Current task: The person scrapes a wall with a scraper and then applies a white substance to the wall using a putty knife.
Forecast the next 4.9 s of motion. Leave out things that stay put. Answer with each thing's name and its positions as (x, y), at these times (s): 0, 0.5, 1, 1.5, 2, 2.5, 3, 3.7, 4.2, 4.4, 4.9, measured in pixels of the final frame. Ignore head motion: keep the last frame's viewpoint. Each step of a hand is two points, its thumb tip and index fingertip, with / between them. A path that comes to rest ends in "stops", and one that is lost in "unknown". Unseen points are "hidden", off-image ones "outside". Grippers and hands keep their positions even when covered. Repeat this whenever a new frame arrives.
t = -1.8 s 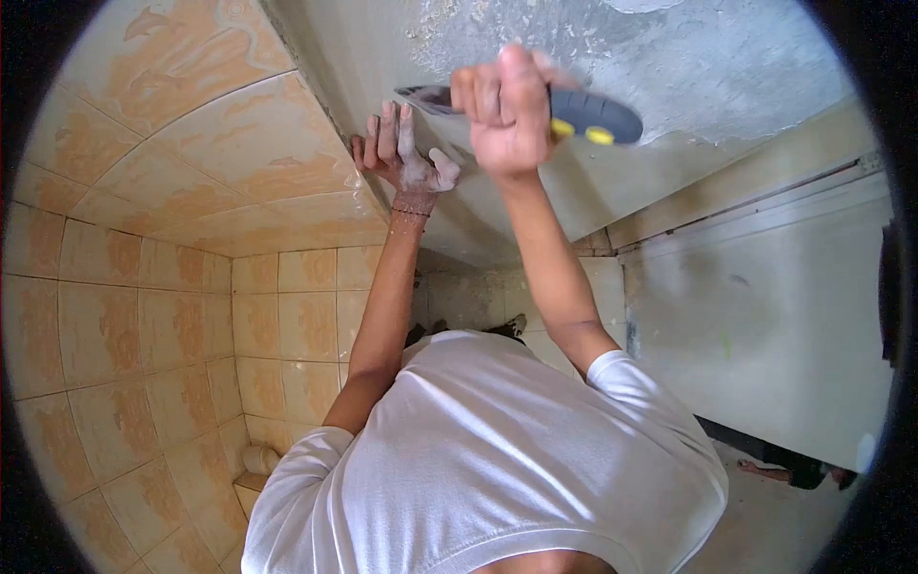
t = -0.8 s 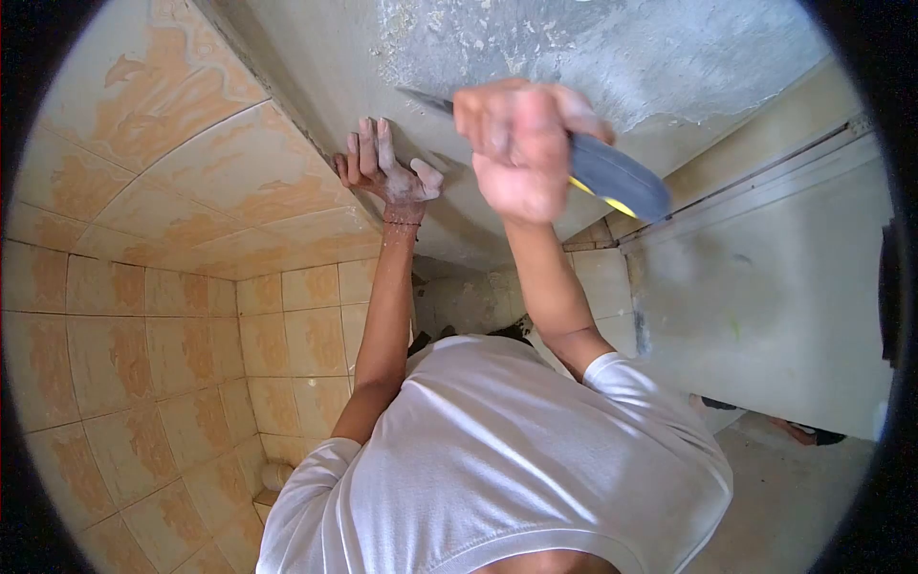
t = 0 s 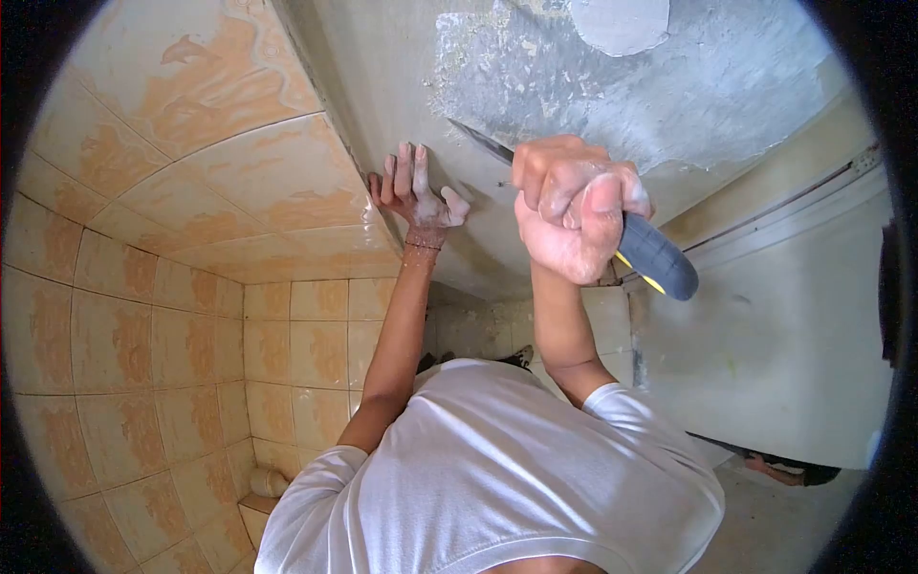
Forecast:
scraper with gray and yellow handle: (622, 232) (591, 198) (614, 256) (568, 195) (596, 232) (594, 202) (545, 176) (505, 174) (512, 186) (458, 162) (518, 189)
left hand: (448, 185)/(420, 147) (445, 184)/(419, 148) (448, 186)/(420, 146) (443, 184)/(417, 147) (441, 183)/(414, 148) (444, 178)/(412, 147) (423, 175)/(392, 139) (407, 175)/(368, 146) (409, 170)/(364, 145) stops
right hand: (604, 187)/(583, 215) (556, 143)/(558, 180) (594, 221)/(571, 231) (533, 136)/(542, 178) (546, 162)/(552, 202) (551, 145)/(557, 182) (497, 142)/(515, 159) (445, 157)/(477, 171) (459, 140)/(478, 167) (438, 125)/(455, 157) (439, 139)/(457, 159)

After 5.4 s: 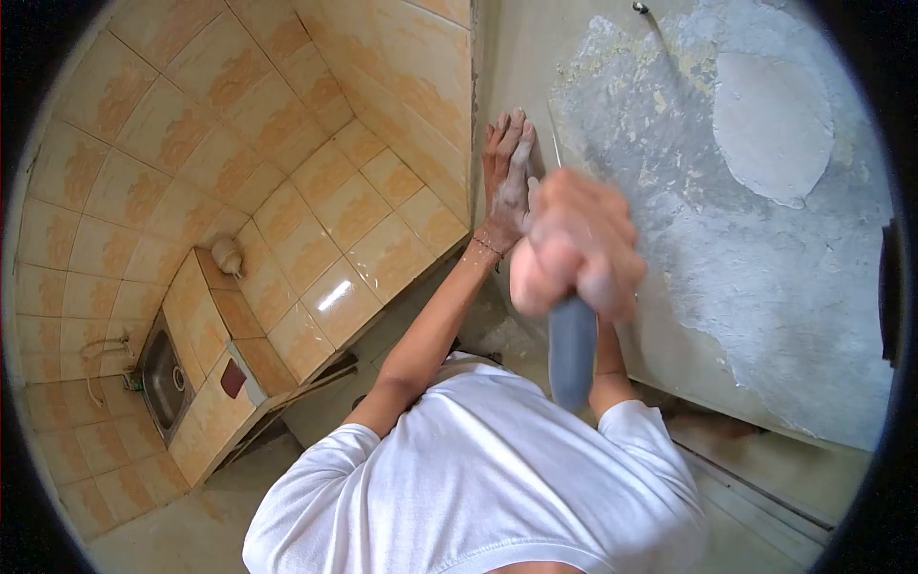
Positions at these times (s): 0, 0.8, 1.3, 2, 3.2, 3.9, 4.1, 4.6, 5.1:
scraper with gray and yellow handle: (572, 307) (580, 214) (551, 314) (628, 214) (563, 265) (593, 241) (579, 274) (580, 304) (598, 229)
right hand: (545, 212)/(586, 260) (576, 165)/(581, 212) (519, 194)/(547, 239) (624, 154)/(602, 200) (551, 201)/(568, 243) (610, 189)/(589, 223) (576, 221)/(582, 236) (579, 225)/(583, 254) (604, 199)/(600, 230)

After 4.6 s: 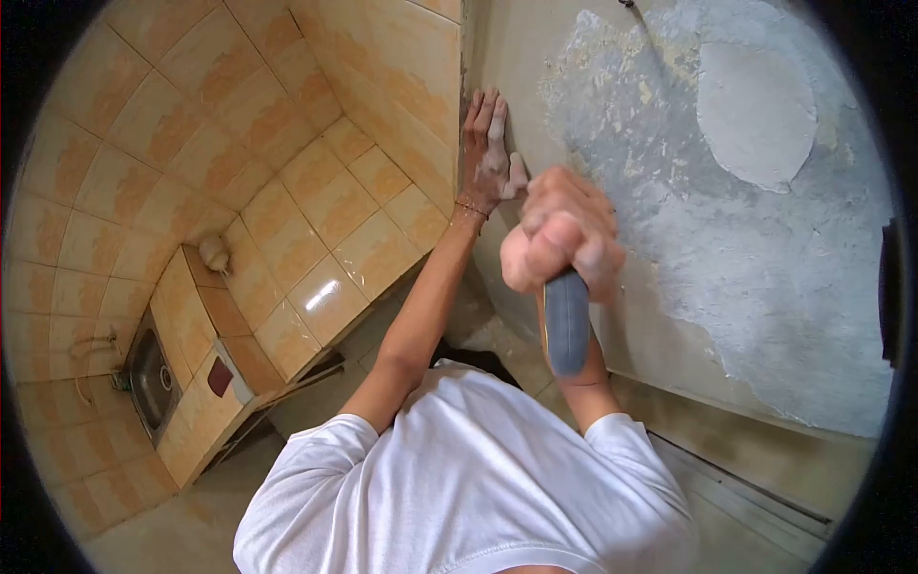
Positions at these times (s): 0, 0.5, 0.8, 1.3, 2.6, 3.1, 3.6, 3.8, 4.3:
scraper with gray and yellow handle: (565, 281) (582, 207) (592, 231) (566, 289) (524, 231) (538, 243) (522, 295) (519, 261) (528, 250)
right hand: (562, 201)/(567, 233) (586, 175)/(584, 210) (593, 199)/(579, 224) (542, 213)/(558, 249) (529, 172)/(530, 195) (521, 192)/(534, 238) (507, 216)/(532, 256) (521, 202)/(528, 230) (539, 179)/(542, 180)

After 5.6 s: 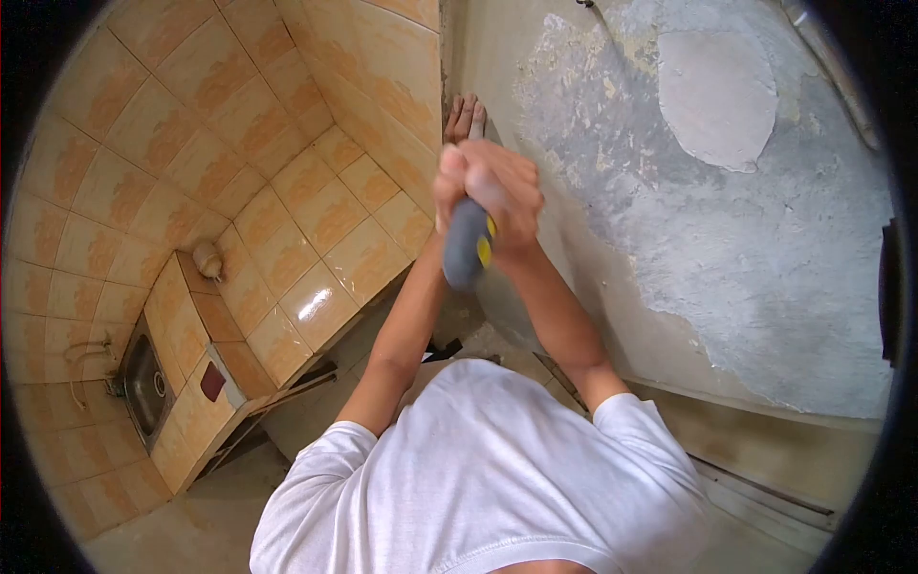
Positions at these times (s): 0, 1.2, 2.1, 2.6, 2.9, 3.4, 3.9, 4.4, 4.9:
scraper with gray and yellow handle: (470, 212) (501, 238) (525, 274) (513, 257) (525, 247) (515, 298) (561, 289) (560, 265) (519, 266)
right hand: (453, 157)/(464, 184) (476, 192)/(497, 206) (500, 184)/(517, 195) (470, 185)/(506, 211) (489, 176)/(515, 215) (459, 214)/(502, 234) (501, 180)/(527, 208) (521, 165)/(538, 198) (463, 183)/(505, 208)

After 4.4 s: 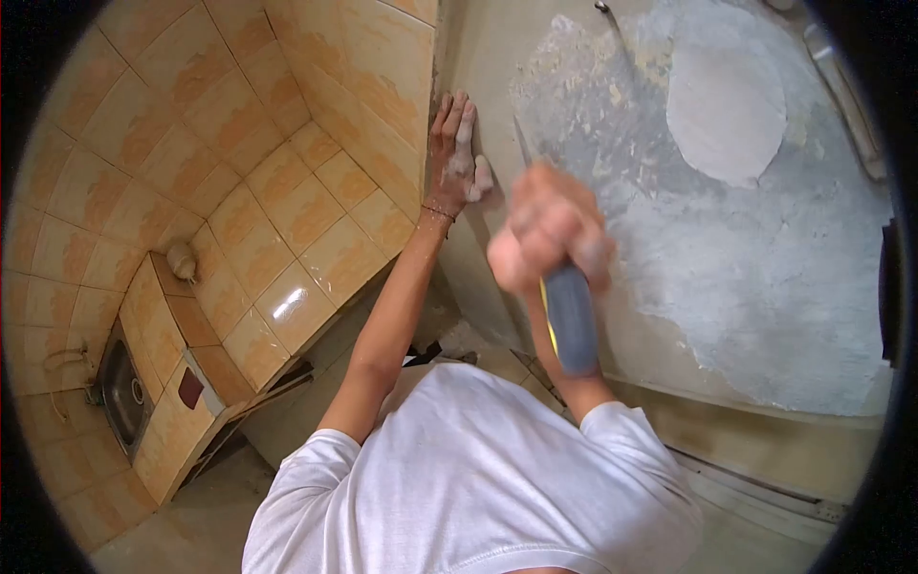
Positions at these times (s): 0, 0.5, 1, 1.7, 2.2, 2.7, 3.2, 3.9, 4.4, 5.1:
scraper with gray and yellow handle: (562, 276) (522, 277) (558, 283) (518, 239) (577, 240) (621, 221) (635, 185) (679, 257) (615, 282) (534, 277)
right hand: (526, 172)/(540, 206) (463, 188)/(508, 216) (529, 192)/(522, 222) (483, 173)/(496, 188) (602, 166)/(568, 202) (711, 165)/(633, 200) (717, 120)/(632, 172) (748, 185)/(677, 219) (579, 170)/(559, 200) (505, 190)/(511, 212)

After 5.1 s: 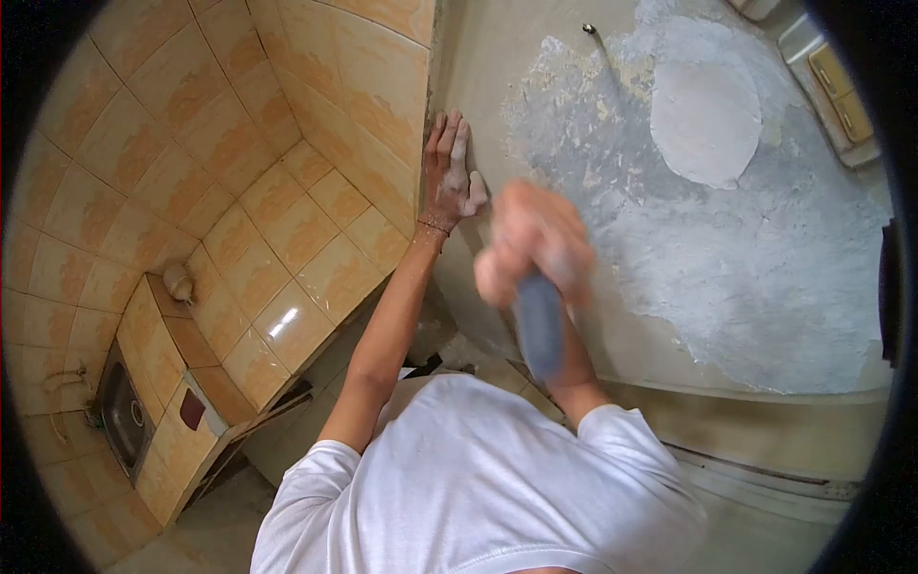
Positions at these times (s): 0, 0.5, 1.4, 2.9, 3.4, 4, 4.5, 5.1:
scraper with gray and yellow handle: (536, 284) (541, 334) (501, 275) (522, 303) (533, 268) (606, 262) (558, 261) (520, 295)
right hand: (506, 205)/(512, 225) (489, 244)/(505, 255) (494, 220)/(497, 220) (488, 224)/(512, 255) (479, 199)/(496, 225) (553, 201)/(557, 198) (535, 208)/(529, 234) (492, 221)/(489, 229)

